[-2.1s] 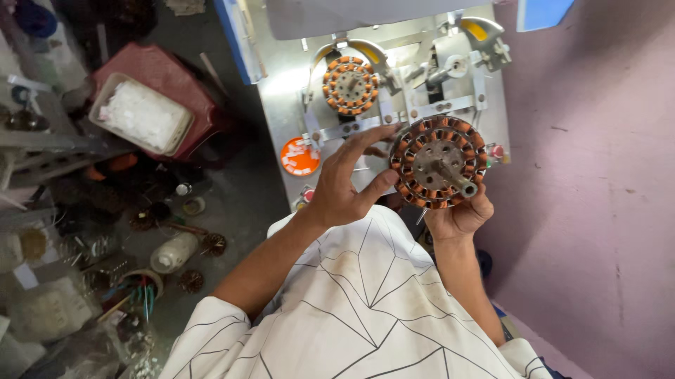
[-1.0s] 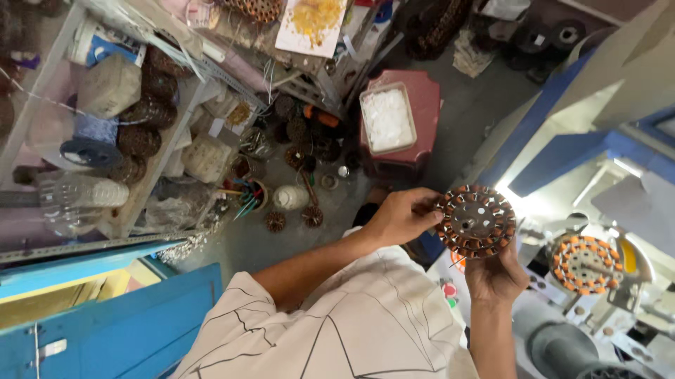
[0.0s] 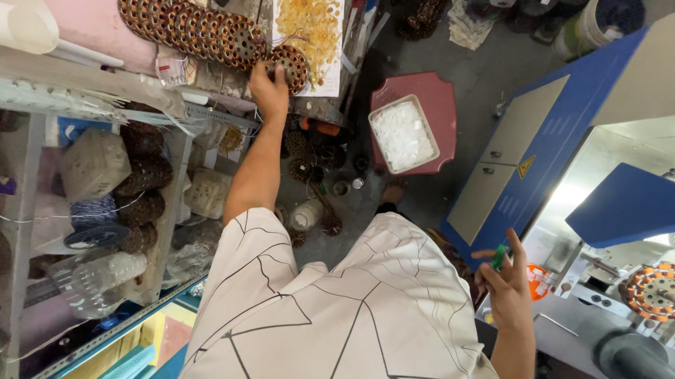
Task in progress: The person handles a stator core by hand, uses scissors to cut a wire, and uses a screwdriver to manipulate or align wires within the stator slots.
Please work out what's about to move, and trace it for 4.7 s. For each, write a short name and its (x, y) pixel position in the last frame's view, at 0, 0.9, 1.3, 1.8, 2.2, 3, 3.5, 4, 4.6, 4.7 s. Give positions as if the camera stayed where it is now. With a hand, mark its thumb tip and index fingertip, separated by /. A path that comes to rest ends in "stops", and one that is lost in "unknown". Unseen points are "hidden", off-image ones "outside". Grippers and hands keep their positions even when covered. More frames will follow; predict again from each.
copper-wound stator with shaft: (286, 68) (343, 159) stops
green-handled screwdriver: (498, 259) (595, 371) outside stops
small metal hex key: (555, 322) (555, 322) (555, 322) (555, 322) (555, 322) (555, 322) (555, 322) (555, 322) (555, 343) (561, 346)
left hand: (281, 68)/(266, 59) (620, 222)/(598, 205) (655, 203)/(653, 211) (626, 352)/(661, 344) (623, 344)/(655, 316) outside outside (515, 346)/(524, 336) (530, 338)/(539, 329) (538, 339)/(540, 334)
right hand: (486, 266)/(504, 234) (561, 341)/(576, 337) outside outside outside outside outside (554, 372)/(556, 359) (579, 370)/(593, 366) (600, 375)/(613, 370)

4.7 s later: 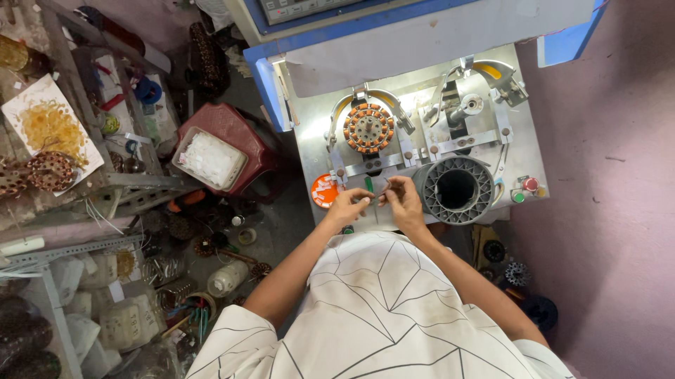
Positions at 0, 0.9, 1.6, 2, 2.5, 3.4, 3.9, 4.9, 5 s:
copper-wound stator with shaft: (368, 128) (368, 128) (368, 128) (368, 128) (368, 128) (368, 128) (361, 143) (451, 192) (457, 193)
small metal hex key: (377, 195) (376, 188) (381, 179) (384, 175) (381, 178) hidden hidden hidden hidden
left hand: (367, 203)/(370, 199) (381, 148)/(376, 138) (382, 147)/(380, 142) (381, 147)/(378, 141) (382, 149)/(380, 141) (379, 185)/(377, 175) (379, 202)/(374, 191) (403, 195)/(403, 179) (421, 200)/(423, 178)
right hand: (387, 190)/(389, 180) (392, 173)/(387, 176) (391, 169)/(387, 181) (393, 164)/(399, 174) (384, 173)/(393, 176) (371, 194)/(374, 180) (359, 136)/(369, 138) (458, 181)/(466, 189) (465, 184)/(473, 192)

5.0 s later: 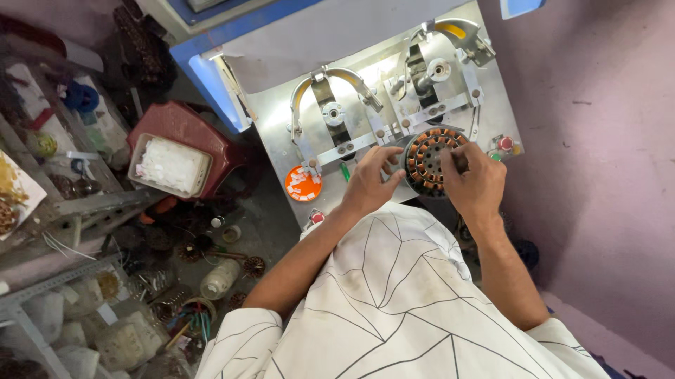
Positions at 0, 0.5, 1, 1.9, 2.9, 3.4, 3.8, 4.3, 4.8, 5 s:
copper-wound stator with shaft: (437, 160) (439, 157) (439, 161) (445, 161) (443, 160) (447, 160) (450, 162) (447, 163) (430, 161) (427, 169)
left hand: (401, 173)/(400, 150) (417, 163)/(435, 144) (441, 166)/(449, 151) (451, 161)/(451, 156) (452, 163)/(458, 151) (450, 163)/(460, 153) (460, 177)/(466, 137) (478, 178)/(475, 140) (455, 161)/(444, 156) (440, 161)/(444, 153)
right hand: (444, 150)/(454, 156) (442, 168)/(455, 150) (460, 166)/(461, 149) (469, 161)/(474, 156) (460, 168)/(469, 153) (462, 160)/(470, 153) (535, 152)/(535, 154) (585, 220)/(597, 224) (387, 299)/(385, 282) (468, 229)/(526, 171)

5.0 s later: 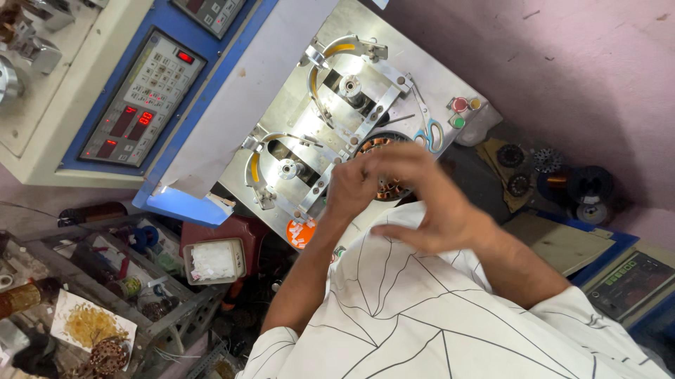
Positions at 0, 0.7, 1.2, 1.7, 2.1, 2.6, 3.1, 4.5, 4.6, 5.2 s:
copper-wound stator with shaft: (384, 168) (387, 170) (385, 162) (372, 168) (378, 153) (375, 156) (368, 160) (376, 153) (376, 154) (383, 160)
left hand: (374, 164)/(378, 154) (337, 175)/(344, 171) (283, 214)/(268, 218) (356, 179)/(352, 172) (298, 210)/(295, 207) (354, 168)/(352, 166) (341, 165)/(341, 166) (384, 166)/(381, 159) (384, 165)/(382, 156) (386, 171)/(385, 163)
right hand: (375, 233)/(379, 169) (391, 207)/(373, 136) (389, 196)/(376, 134) (370, 207)/(358, 152) (361, 195)/(353, 188) (381, 182)/(381, 176) (395, 153)/(399, 144) (421, 143)/(429, 134) (421, 146)/(423, 138) (398, 165)/(399, 160)

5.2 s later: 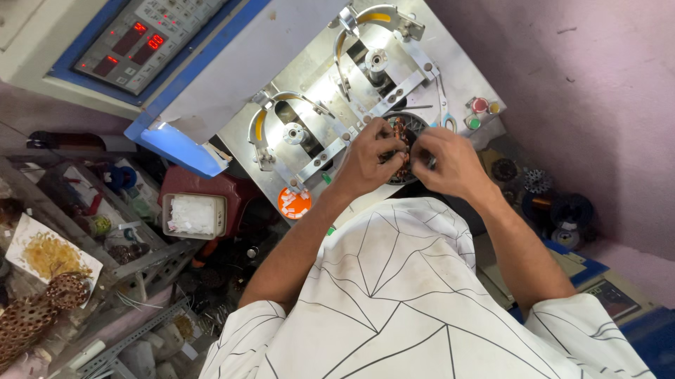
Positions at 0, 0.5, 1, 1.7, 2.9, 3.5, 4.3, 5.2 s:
left hand: (401, 158)/(401, 150) (402, 161)/(403, 149) (403, 162)/(403, 152) (402, 165)/(404, 154) (405, 164)/(406, 153) (403, 155)/(401, 151) (395, 148)/(398, 131) (380, 152)/(374, 149)
right hand: (415, 154)/(417, 149) (414, 144)/(417, 139) (417, 168)/(419, 162) (421, 154)/(423, 150) (416, 147)/(420, 144) (429, 152)/(431, 148) (413, 153)/(409, 141) (405, 146)/(409, 125)

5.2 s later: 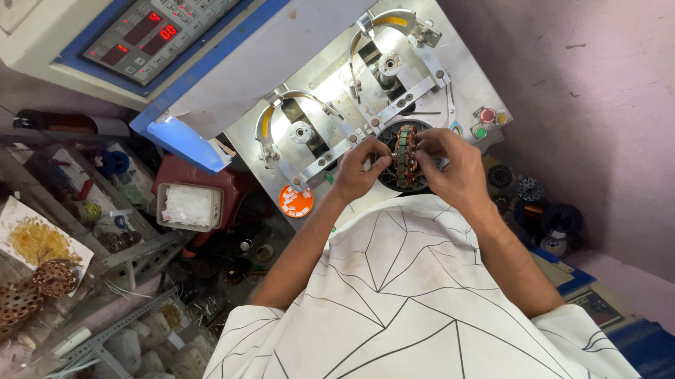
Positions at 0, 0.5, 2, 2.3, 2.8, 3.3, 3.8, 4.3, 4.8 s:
copper-wound stator with shaft: (405, 156) (405, 156) (404, 148) (404, 151) (408, 150) (408, 148) (401, 148) (400, 145) (407, 138)
left hand: (389, 160)/(384, 156) (385, 171)/(383, 162) (380, 160)/(381, 156) (392, 163)/(387, 156) (404, 154)/(406, 148) (410, 163)/(409, 154) (406, 162)/(406, 159) (405, 159)/(405, 153) (410, 157)/(410, 149)
right hand: (417, 157)/(423, 135) (396, 180)/(425, 144) (434, 148)/(438, 144) (436, 145)/(440, 141) (447, 136)/(457, 127) (455, 151)/(471, 144) (453, 149)/(468, 140) (418, 155)/(416, 149) (421, 154)/(424, 147)

